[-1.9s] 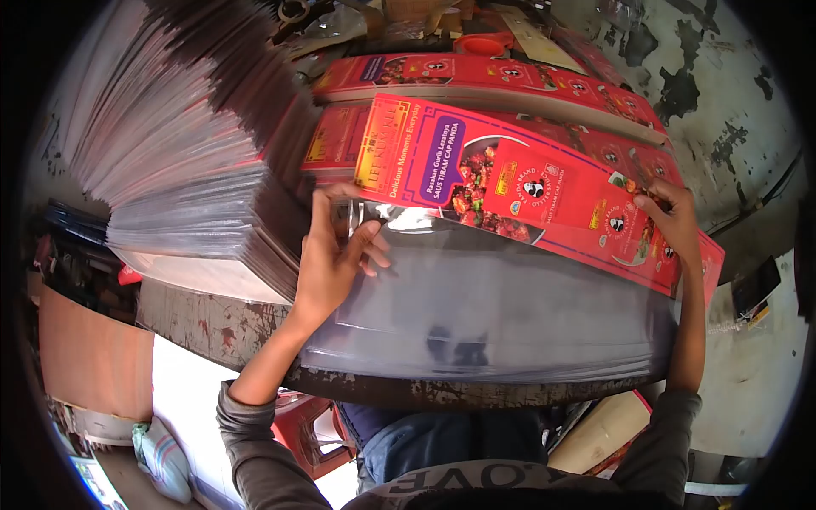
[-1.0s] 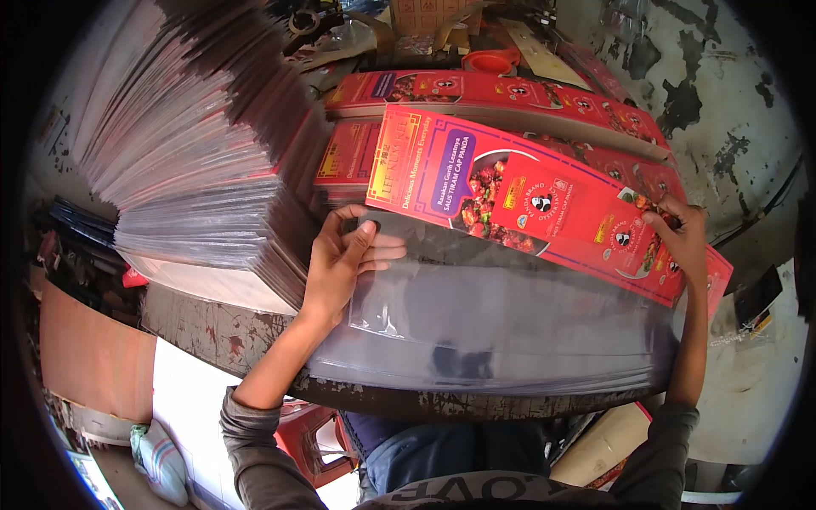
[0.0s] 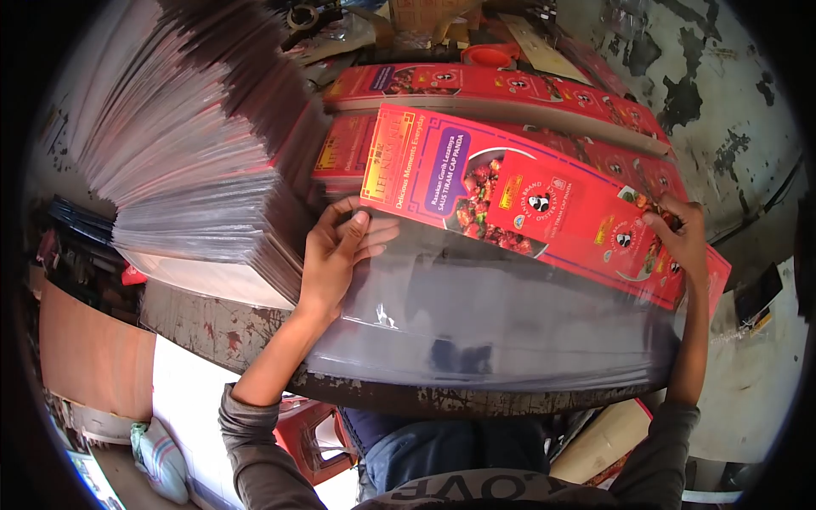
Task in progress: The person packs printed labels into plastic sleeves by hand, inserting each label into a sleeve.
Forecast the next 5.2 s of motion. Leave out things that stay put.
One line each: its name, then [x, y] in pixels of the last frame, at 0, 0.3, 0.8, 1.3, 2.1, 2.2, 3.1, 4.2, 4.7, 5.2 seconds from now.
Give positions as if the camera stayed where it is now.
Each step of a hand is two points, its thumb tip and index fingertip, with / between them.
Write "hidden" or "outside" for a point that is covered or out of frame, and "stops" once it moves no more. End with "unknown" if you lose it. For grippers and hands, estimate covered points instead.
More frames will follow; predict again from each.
red printed sauce label: [574, 217] [572, 223] [551, 271] [523, 286] [525, 309] [523, 310] [524, 320] [511, 149] stops
clear plastic sleeve: [525, 274] [524, 272] [522, 292] [522, 311] [525, 309] [523, 310] [524, 318] [511, 149] stops
left hand: [364, 209]/[365, 204] [364, 212]/[378, 209] [363, 217]/[365, 204] [428, 321]/[424, 242] [415, 288]/[400, 254] [415, 283]/[400, 254] [405, 262]/[396, 253] [442, 211]/[443, 140] [434, 221]/[440, 155] [435, 221]/[441, 154]
right hand: [644, 215]/[662, 220] [640, 218]/[660, 224] [614, 250]/[635, 246] [595, 300]/[599, 238] [605, 295]/[631, 269] [605, 293]/[631, 270] [616, 269]/[626, 270] [527, 201]/[531, 138] [520, 119]/[521, 84] [514, 83]/[535, 67]

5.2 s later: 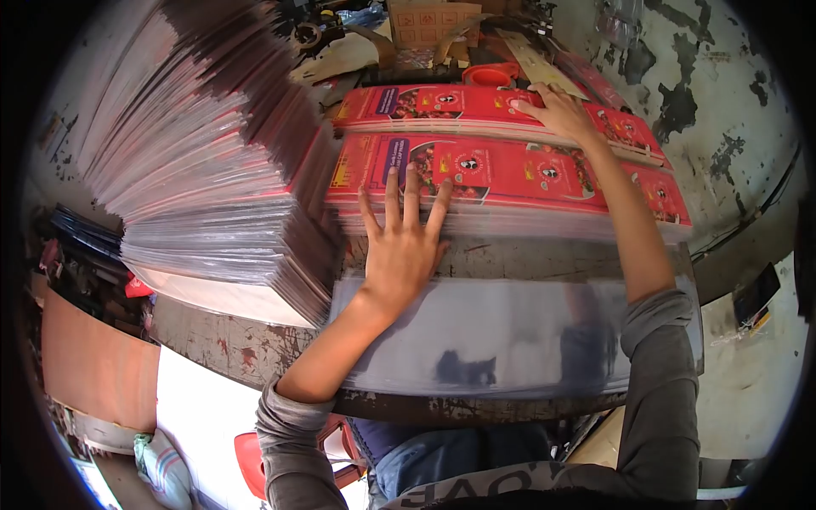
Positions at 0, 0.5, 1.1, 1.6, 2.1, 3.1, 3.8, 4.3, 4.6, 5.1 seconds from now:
red printed sauce label: [482, 102] [504, 82] [647, 54] outside [615, 10] [436, 12] [571, 205] [566, 233] [575, 228] [578, 226]
clear plastic sleeve: [510, 335] [510, 335] [510, 335] [522, 328] [519, 331] [511, 334] [539, 283] [526, 292] [526, 296] [521, 283]
left hand: [441, 242]/[446, 179] [441, 241]/[447, 178] [430, 326]/[421, 261] [436, 291]/[426, 278] [426, 290]/[440, 281] [413, 294]/[430, 294] [416, 270]/[396, 258] [399, 263]/[366, 233] [402, 295]/[382, 239] [369, 237]/[349, 215]
right hand: [514, 105]/[534, 87] [536, 95]/[567, 67] [689, 98]/[696, 100] [625, 15]/[626, 22] [642, 17]/[632, 23] [516, 69]/[532, 68] [615, 218]/[632, 201] [606, 232]/[626, 216] [615, 230]/[634, 217] [622, 231]/[641, 220]

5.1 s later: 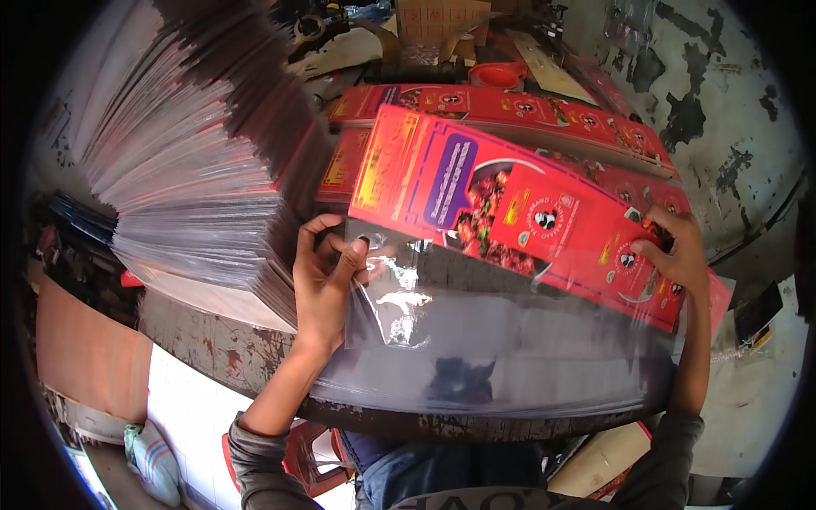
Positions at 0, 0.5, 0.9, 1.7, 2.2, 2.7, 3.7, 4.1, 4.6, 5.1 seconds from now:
red printed sauce label: [587, 238] [582, 246] [552, 254] [575, 248] [587, 264] [572, 289] [531, 293] [530, 290] [530, 293] [531, 310]
clear plastic sleeve: [523, 296] [522, 302] [515, 308] [522, 299] [545, 316] [559, 328] [524, 322] [523, 322] [523, 324] [527, 332]
left hand: [360, 242]/[341, 216] [369, 245]/[371, 230] [374, 240]/[388, 234] [365, 237]/[380, 235] [373, 244]/[389, 236] [358, 235]/[352, 211] [429, 318]/[433, 252] [432, 319]/[435, 252] [427, 311]/[425, 251] [423, 295]/[414, 261]
right hand: [632, 246]/[652, 234] [626, 256]/[647, 239] [582, 261]/[591, 224] [520, 204]/[550, 173] [527, 221]/[555, 197] [510, 260]/[527, 231] [570, 309]/[582, 251] [569, 308]/[580, 252] [569, 305]/[579, 253] [571, 301]/[583, 268]

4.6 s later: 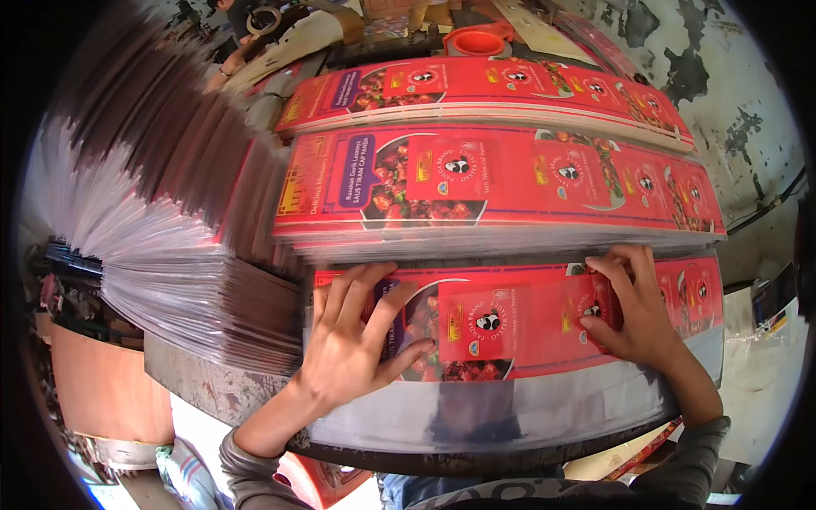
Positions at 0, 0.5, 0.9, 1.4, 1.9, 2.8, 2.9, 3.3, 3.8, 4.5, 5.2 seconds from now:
red printed sauce label: [538, 319] [539, 341] [543, 347] [545, 343] [544, 356] [544, 361] [544, 363] [559, 352] [556, 353] [540, 208] [531, 173]
clear plastic sleeve: [530, 344] [537, 365] [540, 368] [541, 359] [543, 363] [544, 361] [544, 363] [559, 351] [556, 350] [540, 206] [531, 173]
left hand: [419, 346]/[406, 285] [411, 334]/[394, 299] [428, 373]/[407, 315] [429, 355]/[408, 287] [405, 345]/[385, 312] [390, 328]/[374, 319] [394, 329]/[375, 321] [382, 314]/[369, 307] [361, 302]/[349, 299] [362, 301]/[345, 264] [365, 291]/[323, 232]
right hand: [583, 322]/[595, 262] [585, 320]/[600, 281] [587, 329]/[603, 284] [579, 326]/[601, 284] [591, 311]/[614, 296] [600, 299]/[609, 296] [600, 300]/[609, 294] [614, 288]/[625, 283] [634, 282]/[643, 279] [610, 151]/[621, 151] [339, 168]/[329, 146]

